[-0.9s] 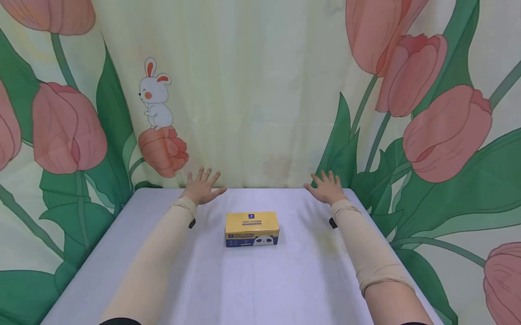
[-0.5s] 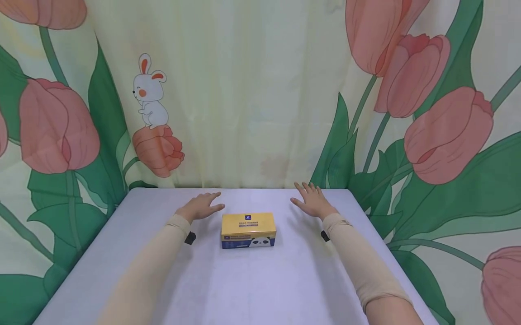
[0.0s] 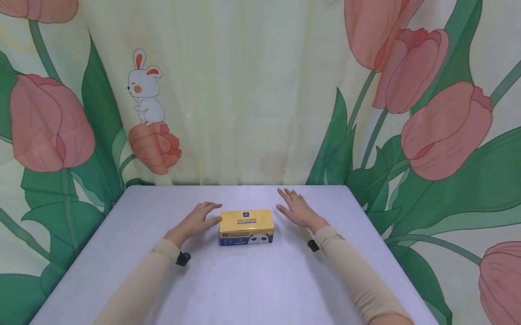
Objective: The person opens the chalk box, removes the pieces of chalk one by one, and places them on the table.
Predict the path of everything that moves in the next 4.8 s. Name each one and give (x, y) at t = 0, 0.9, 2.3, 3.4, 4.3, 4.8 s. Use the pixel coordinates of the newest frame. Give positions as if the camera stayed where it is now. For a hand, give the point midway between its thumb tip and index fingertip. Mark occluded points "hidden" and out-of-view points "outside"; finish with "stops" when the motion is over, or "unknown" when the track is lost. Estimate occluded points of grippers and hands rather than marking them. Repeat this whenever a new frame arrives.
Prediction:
left hand: (225, 213) (239, 226) (243, 220) (233, 190) (234, 206) (236, 211)
right hand: (280, 199) (267, 223) (269, 225) (271, 224) (270, 223) (273, 211)

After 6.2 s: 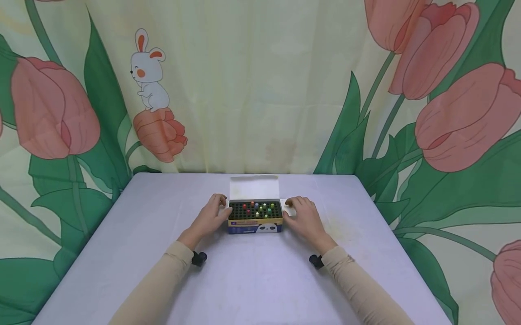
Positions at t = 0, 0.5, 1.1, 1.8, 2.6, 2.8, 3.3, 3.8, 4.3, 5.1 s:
light green chalk stick: hidden hidden hidden hidden (272, 202) (272, 202) (273, 201) (275, 193) (281, 187) (307, 187)
left hand: (231, 207) (242, 202) (245, 206) stops
right hand: (288, 209) (277, 208) (275, 206) (274, 205) (274, 200) (275, 199) (277, 194) (280, 189) (285, 180) (308, 172)

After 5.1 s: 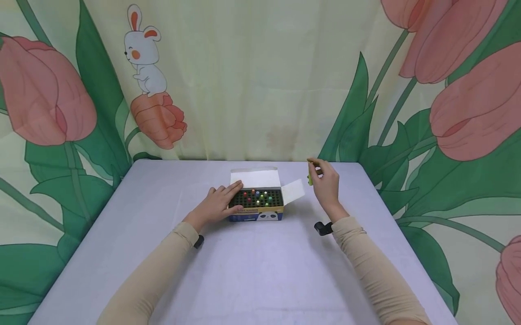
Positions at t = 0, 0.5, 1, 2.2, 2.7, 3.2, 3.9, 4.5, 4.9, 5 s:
light green chalk stick: (310, 177) (327, 183) (332, 200) (335, 212) stops
right hand: (312, 161) (329, 169) (332, 188) (335, 202) (335, 202) (335, 201) (331, 188) (307, 169) (292, 172) (290, 172)

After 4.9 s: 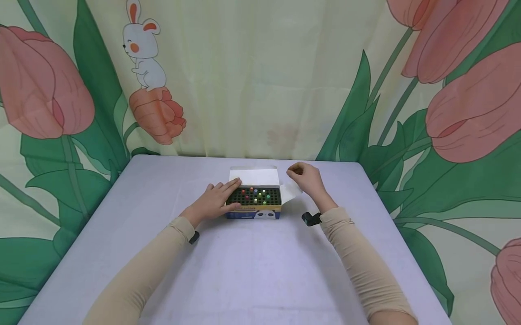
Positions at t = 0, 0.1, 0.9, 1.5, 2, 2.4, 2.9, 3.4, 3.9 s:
right hand: (291, 171) (289, 170) (276, 186) (271, 194) (271, 199) (271, 199) (270, 197) (270, 193) (271, 187)

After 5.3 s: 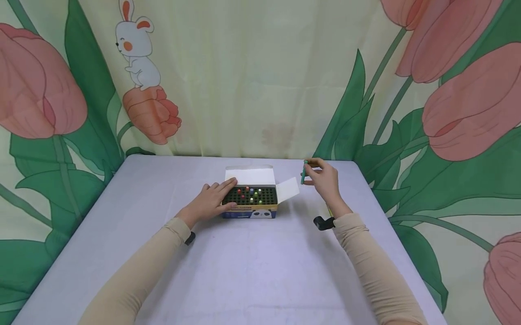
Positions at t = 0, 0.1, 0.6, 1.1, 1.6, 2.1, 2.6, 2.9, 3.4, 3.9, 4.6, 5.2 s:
teal green chalk stick: (304, 173) (309, 174) (313, 181) (321, 189) (325, 200) (326, 203) stops
right hand: (306, 164) (311, 165) (318, 172) (325, 180) (326, 189) (327, 194) (328, 197) (327, 198) (327, 199) (331, 193) (316, 165) (280, 169)

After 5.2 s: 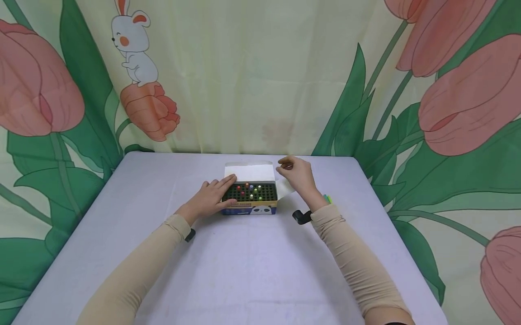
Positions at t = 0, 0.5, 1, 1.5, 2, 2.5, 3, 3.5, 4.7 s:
light green chalk stick: hidden hidden hidden (258, 197) (259, 195) (258, 194) (259, 194) (259, 192) (270, 185)
right hand: (280, 166) (263, 184) (260, 193) (262, 201) (262, 200) (261, 199) (260, 195) (260, 193) (273, 177)

